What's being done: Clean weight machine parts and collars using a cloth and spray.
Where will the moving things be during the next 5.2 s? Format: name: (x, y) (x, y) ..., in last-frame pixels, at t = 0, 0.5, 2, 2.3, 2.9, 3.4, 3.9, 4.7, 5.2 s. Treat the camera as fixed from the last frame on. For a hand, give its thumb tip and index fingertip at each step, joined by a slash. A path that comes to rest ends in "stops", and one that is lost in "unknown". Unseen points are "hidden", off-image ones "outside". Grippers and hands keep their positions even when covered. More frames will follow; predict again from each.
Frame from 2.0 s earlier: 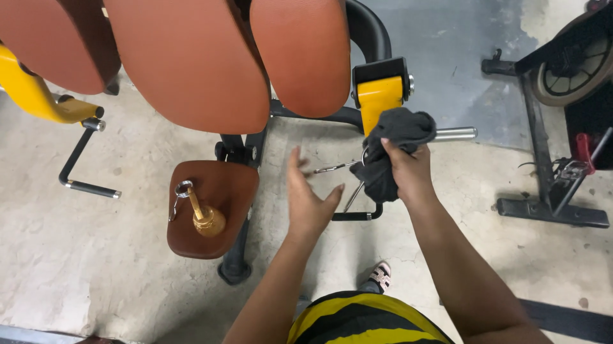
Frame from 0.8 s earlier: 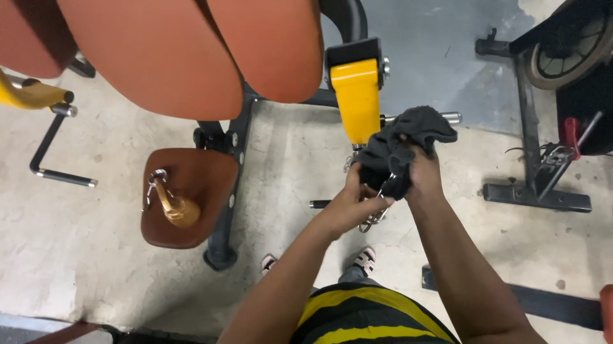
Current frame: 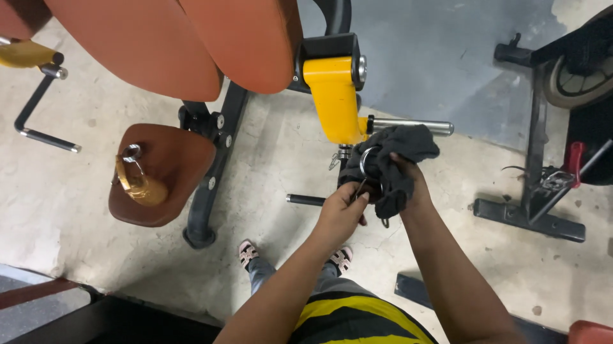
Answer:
dark gray cloth: (395, 162) (418, 158) (421, 149) (384, 177) (410, 167) (407, 178) (395, 173) (414, 153) (286, 151)
chrome spring collar: (369, 168) (386, 165) (379, 151) (333, 138) (358, 126) (301, 155) (363, 164) (379, 170) (281, 196)
left hand: (368, 195)/(372, 193) (382, 186)/(380, 179) (385, 167)/(383, 168) (336, 151)/(337, 153) (385, 141)/(367, 135) (321, 151)/(328, 145) (375, 167)/(382, 162) (380, 182)/(378, 185) (281, 194)/(279, 194)
right hand: (393, 155)/(382, 146) (407, 157)/(410, 144) (413, 149)/(410, 131) (382, 192)/(378, 147) (403, 162)/(400, 144) (398, 174)/(401, 157) (385, 172)/(387, 160) (412, 160)/(411, 145) (281, 164)/(279, 142)

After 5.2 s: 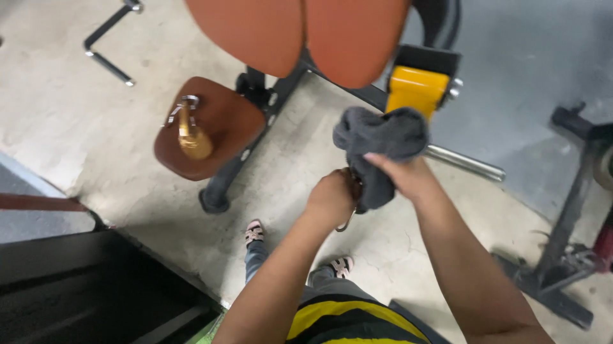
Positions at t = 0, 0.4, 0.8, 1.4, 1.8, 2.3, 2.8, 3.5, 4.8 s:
dark gray cloth: (378, 145) (280, 120) (235, 89) (275, 135) (279, 140) (356, 156) (434, 193) (407, 186) (374, 221)
chrome spring collar: (351, 186) (254, 166) (159, 117) (210, 129) (206, 128) (201, 113) stops
left hand: (354, 184)/(348, 184) (258, 172)/(255, 153) (166, 137)/(160, 126) (209, 141)/(199, 131) (211, 145)/(196, 129) (176, 95)/(162, 78) (338, 151)/(352, 145) (400, 164)/(396, 157) (341, 202)/(355, 176)
right hand: (370, 156)/(373, 135) (277, 113)/(284, 97) (230, 82)/(236, 72) (273, 129)/(283, 121) (279, 134)/(288, 125) (361, 149)/(368, 141) (440, 186)/(440, 181) (410, 182)/(415, 176) (376, 219)/(376, 214)

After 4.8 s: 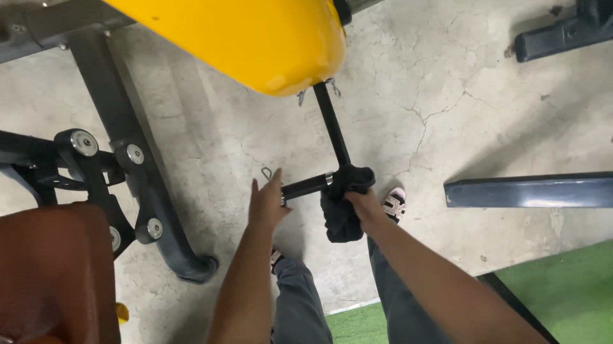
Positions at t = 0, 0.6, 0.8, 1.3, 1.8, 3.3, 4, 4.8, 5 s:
dark gray cloth: (345, 201) (333, 193) (314, 179) (294, 294) (303, 339) outside outside outside outside
chrome spring collar: (279, 194) (240, 191) (233, 203) outside outside outside outside outside outside
left hand: (292, 212)/(278, 168) (253, 210)/(231, 168) (254, 220)/(214, 172) outside/(142, 301) outside outside outside outside outside
right hand: (346, 196)/(341, 187) (333, 193)/(336, 174) (314, 189)/(317, 166) (267, 317)/(249, 273) (267, 335)/(254, 274) outside/(188, 341) outside/(240, 315) outside/(238, 304) outside/(260, 295)

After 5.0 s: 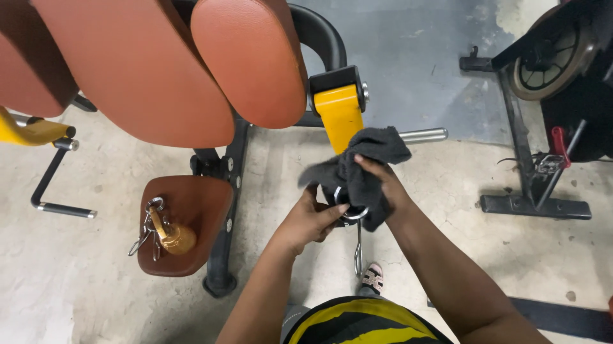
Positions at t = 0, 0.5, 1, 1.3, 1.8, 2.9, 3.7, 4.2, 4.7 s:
dark gray cloth: (362, 170) (351, 168) (383, 142) (352, 156) (349, 169) (329, 200) (320, 183) (298, 203) (301, 181)
chrome spring collar: (351, 204) (338, 210) (336, 178) (318, 199) (273, 152) (283, 177) (250, 174) (263, 169) (240, 181)
left hand: (344, 207)/(320, 180) (330, 188)/(330, 190) (322, 192)/(310, 164) (327, 203)/(319, 177) (271, 166)/(272, 163) (314, 187)/(298, 175) (266, 181)/(277, 158) (274, 194)/(282, 188) (236, 213)/(236, 198)
right hand: (359, 158)/(351, 153) (358, 158)/(341, 164) (378, 128)/(379, 124) (341, 145)/(341, 138) (348, 166)/(340, 157) (315, 210)/(321, 181) (308, 190)/(309, 172) (294, 207)/(297, 181) (301, 176)/(298, 155)

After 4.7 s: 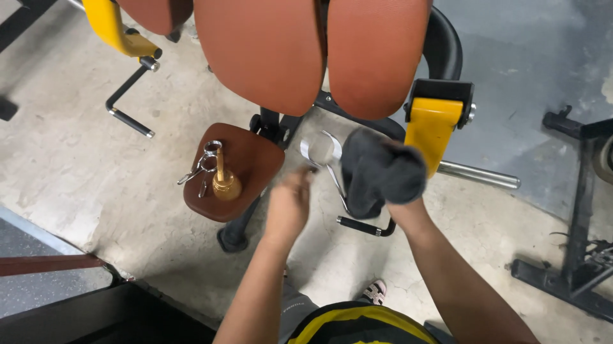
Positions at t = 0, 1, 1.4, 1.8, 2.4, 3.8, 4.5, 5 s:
dark gray cloth: (379, 173) (290, 161) (282, 145) (307, 169) (312, 182) (456, 204) (447, 218) (441, 227)
chrome spring collar: (321, 151) (257, 175) (164, 143) (223, 169) (225, 169) hidden hidden hidden
chrome spring collar: hidden hidden hidden hidden hidden hidden (389, 166) (395, 199)
left hand: (307, 180)/(309, 166) (232, 186)/(231, 178) (148, 158)/(153, 155) (209, 176)/(211, 174) (219, 179)/(215, 173) (395, 187)/(397, 178) (400, 168)/(386, 164) (404, 206)/(388, 196)
right hand: (383, 168)/(384, 147) (284, 143)/(278, 143) (292, 133)/(286, 128) (312, 159)/(315, 152) (317, 173)/(318, 168) (463, 200)/(454, 197) (454, 218)/(446, 215) (448, 226)/(442, 222)

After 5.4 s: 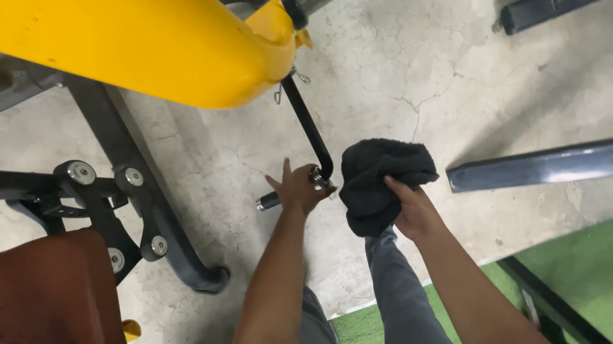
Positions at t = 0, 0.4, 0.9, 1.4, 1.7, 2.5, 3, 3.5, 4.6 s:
dark gray cloth: (381, 182) (363, 195) (325, 208) outside outside outside outside outside outside
chrome spring collar: (318, 178) (258, 204) (214, 209) outside outside outside outside outside outside
left hand: (336, 190)/(317, 174) (269, 220)/(258, 196) (236, 226)/(205, 198) outside outside outside outside outside outside
right hand: (391, 178)/(383, 167) (368, 193)/(363, 181) (333, 209)/(326, 192) outside outside outside outside (283, 321)/(251, 311) outside

